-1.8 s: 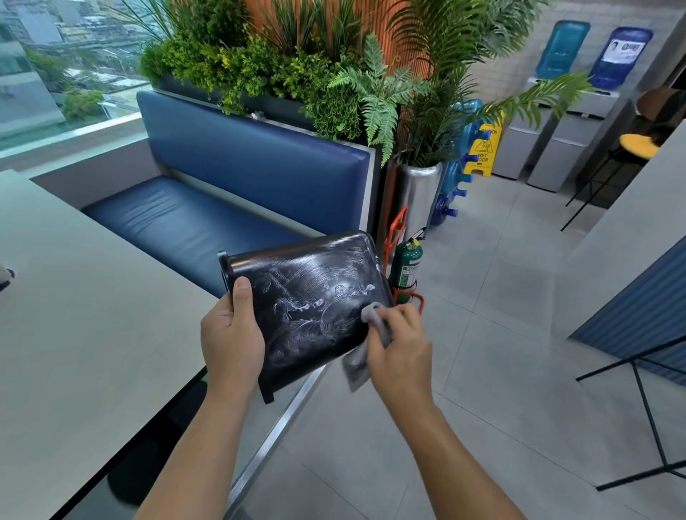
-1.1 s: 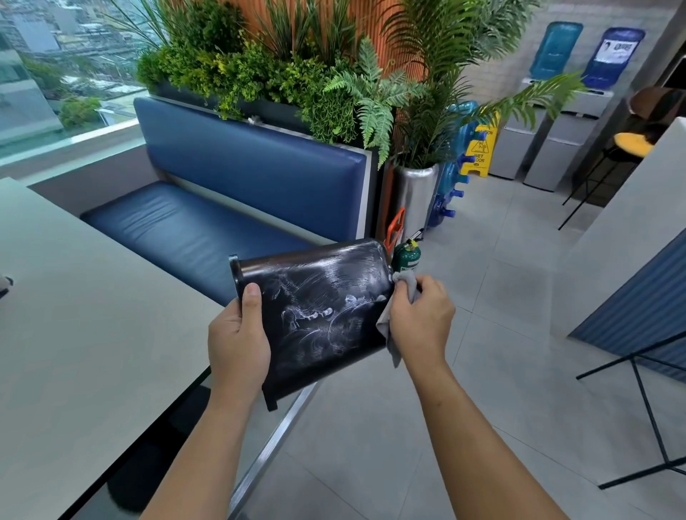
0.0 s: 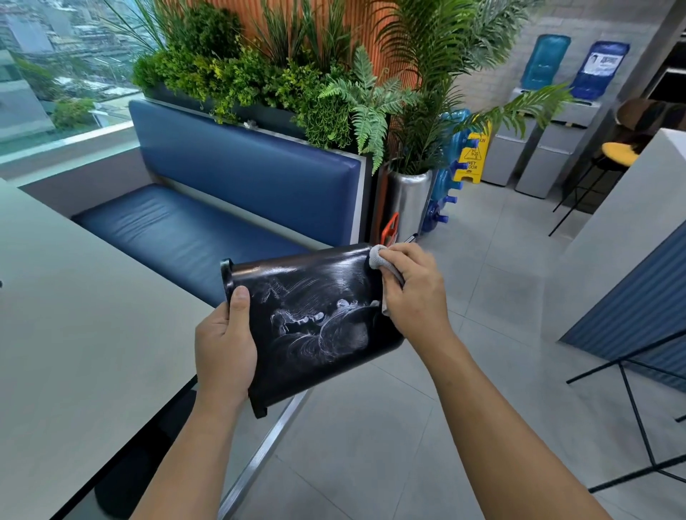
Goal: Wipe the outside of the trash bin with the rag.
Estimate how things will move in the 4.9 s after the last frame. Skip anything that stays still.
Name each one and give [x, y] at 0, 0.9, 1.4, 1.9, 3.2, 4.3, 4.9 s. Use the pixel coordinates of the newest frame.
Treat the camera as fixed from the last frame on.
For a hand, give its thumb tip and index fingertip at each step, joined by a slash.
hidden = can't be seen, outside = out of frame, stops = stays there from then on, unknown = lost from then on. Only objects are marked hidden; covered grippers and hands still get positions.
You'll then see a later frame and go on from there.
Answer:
black plastic trash bin: [309, 319] [310, 322] [291, 325] [283, 316] [299, 302] [317, 293] [326, 300]
gray rag: [384, 270] [382, 266] [368, 298] [365, 336] [346, 296] [313, 329] [309, 293]
left hand: [236, 286]/[259, 314] [236, 292]/[260, 323] [214, 295]/[240, 327] [200, 294]/[227, 334] [235, 269]/[249, 309] [253, 264]/[278, 264] [267, 261]/[290, 275]
right hand: [386, 269]/[379, 253] [385, 264]/[378, 247] [378, 301]/[366, 289] [364, 318]/[352, 316] [345, 292]/[343, 286] [316, 331]/[310, 321] [310, 290]/[306, 282]

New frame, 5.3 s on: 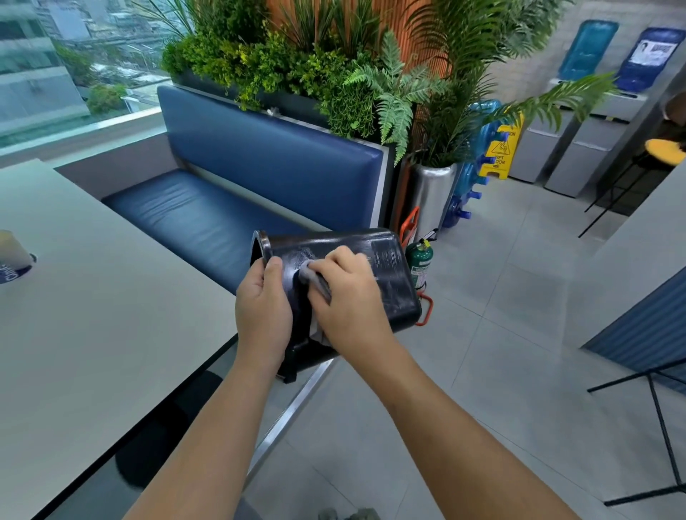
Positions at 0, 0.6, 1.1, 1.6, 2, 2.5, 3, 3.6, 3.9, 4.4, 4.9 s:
black plastic trash bin: [334, 294] [332, 294] [317, 296] [317, 293] [317, 293] [331, 288] [325, 294] [316, 298] [336, 308] [340, 311] [345, 322]
gray rag: [315, 287] [314, 272] [342, 278] [335, 300] [346, 298] [328, 305] [346, 314] [383, 325] [381, 271] [408, 287] [320, 244]
left hand: [272, 257]/[287, 277] [276, 249]/[291, 273] [252, 253]/[266, 275] [250, 252]/[264, 273] [249, 252]/[262, 278] [261, 246]/[272, 271] [258, 246]/[266, 271] [246, 246]/[258, 271] [276, 253]/[285, 280] [286, 262]/[294, 290] [305, 276]/[315, 296]
right hand: [313, 281]/[309, 270] [313, 269]/[310, 263] [343, 271]/[342, 269] [334, 295]/[333, 291] [345, 292]/[343, 290] [331, 303]/[327, 297] [347, 308]/[345, 299] [392, 297]/[392, 290] [382, 263]/[381, 260] [415, 261]/[417, 258] [318, 246]/[309, 234]

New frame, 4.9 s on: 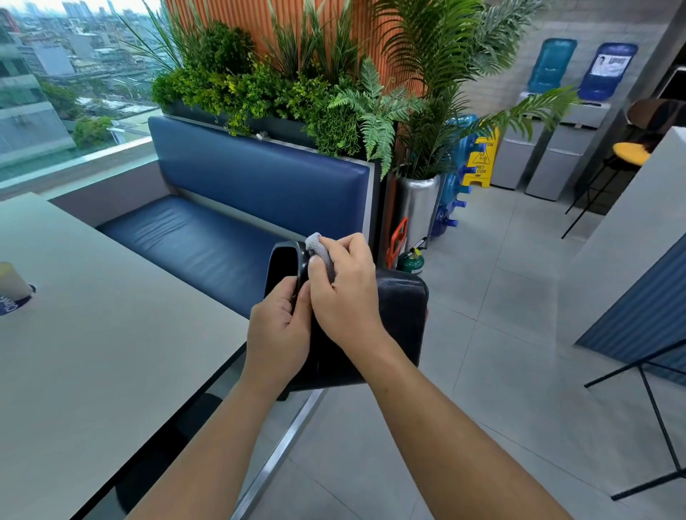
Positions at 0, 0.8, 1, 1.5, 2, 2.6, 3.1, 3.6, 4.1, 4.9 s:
black plastic trash bin: [345, 322] [335, 314] [346, 317] [326, 295] [328, 286] [329, 289] [327, 293] [341, 289] [343, 298] [349, 302]
gray rag: [318, 252] [361, 255] [304, 248] [294, 283] [320, 320] [391, 274] [368, 280] [326, 302] [360, 282] [340, 281]
left hand: [307, 282]/[317, 300] [289, 273]/[293, 299] [289, 265]/[299, 300] [282, 255]/[299, 265] [286, 255]/[320, 265] [268, 257]/[293, 265] [267, 259]/[293, 268] [283, 249]/[309, 262] [291, 253]/[316, 264] [291, 255]/[320, 268]
right hand: [317, 253]/[308, 243] [373, 260]/[365, 249] [316, 259]/[308, 242] [312, 297]/[294, 286] [338, 337]/[321, 318] [400, 283]/[395, 271] [384, 296]/[374, 283] [347, 318]/[329, 303] [374, 295]/[362, 282] [358, 296]/[344, 282]

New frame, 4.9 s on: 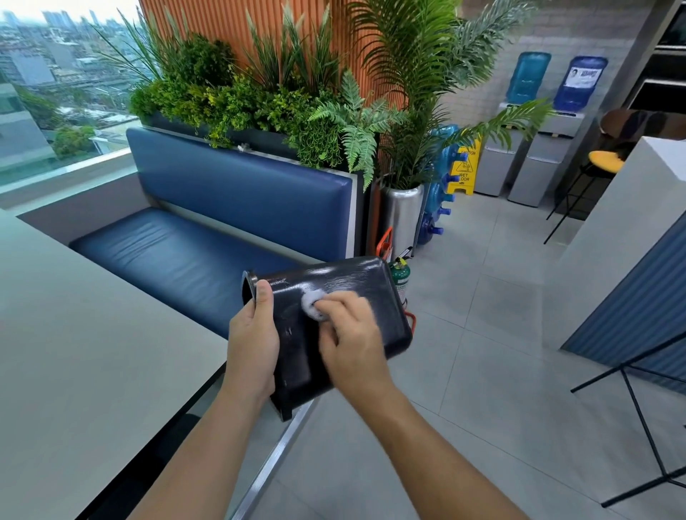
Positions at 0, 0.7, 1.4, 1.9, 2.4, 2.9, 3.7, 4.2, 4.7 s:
black plastic trash bin: [324, 327] [309, 336] [275, 315] [276, 310] [273, 314] [275, 315] [289, 329] [307, 348] [302, 333]
gray rag: [314, 305] [356, 284] [334, 274] [334, 272] [335, 277] [340, 266] [356, 284] [364, 294] [378, 291]
left hand: [261, 279]/[294, 291] [259, 280]/[277, 315] [285, 316]/[282, 333] [296, 326]/[267, 355] [306, 344]/[283, 366] [304, 349]/[281, 370] [300, 349]/[263, 379] [262, 305]/[272, 325] [236, 282]/[250, 304]
right hand: [334, 320]/[319, 306] [364, 286]/[355, 279] [342, 281]/[331, 272] [341, 279]/[332, 273] [339, 281]/[329, 279] [342, 272]/[336, 279] [359, 280]/[359, 288] [373, 290]/[367, 280] [385, 284]/[379, 275]

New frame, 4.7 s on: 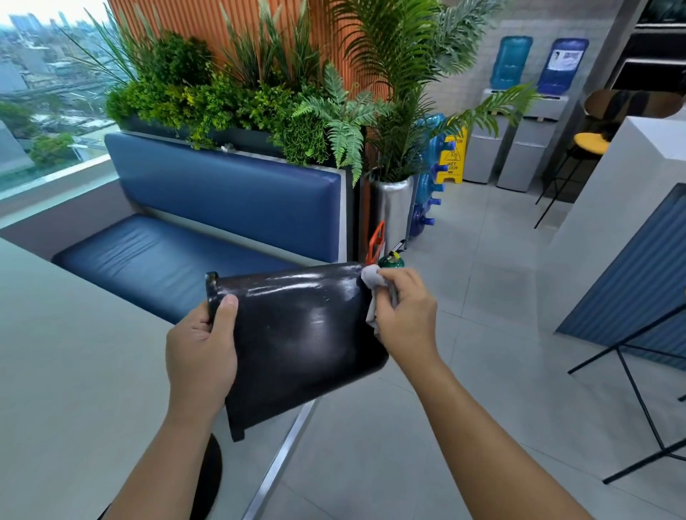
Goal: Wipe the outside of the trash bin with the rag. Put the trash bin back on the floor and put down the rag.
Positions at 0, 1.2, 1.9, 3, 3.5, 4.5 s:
black plastic trash bin: [298, 341] [337, 304] [351, 324] [317, 368] [333, 396] [346, 404]
gray rag: [374, 292] [359, 320] [353, 281] [395, 427] [381, 447] [374, 456]
left hand: [225, 293]/[241, 315] [266, 241]/[276, 278] [299, 252]/[291, 295] [331, 375]/[322, 379] [346, 416]/[345, 418] [332, 449]/[343, 441]
right hand: [381, 284]/[374, 276] [376, 314]/[358, 306] [371, 295]/[354, 283] [400, 410]/[395, 413] [378, 431]/[382, 434] [381, 453]/[378, 448]

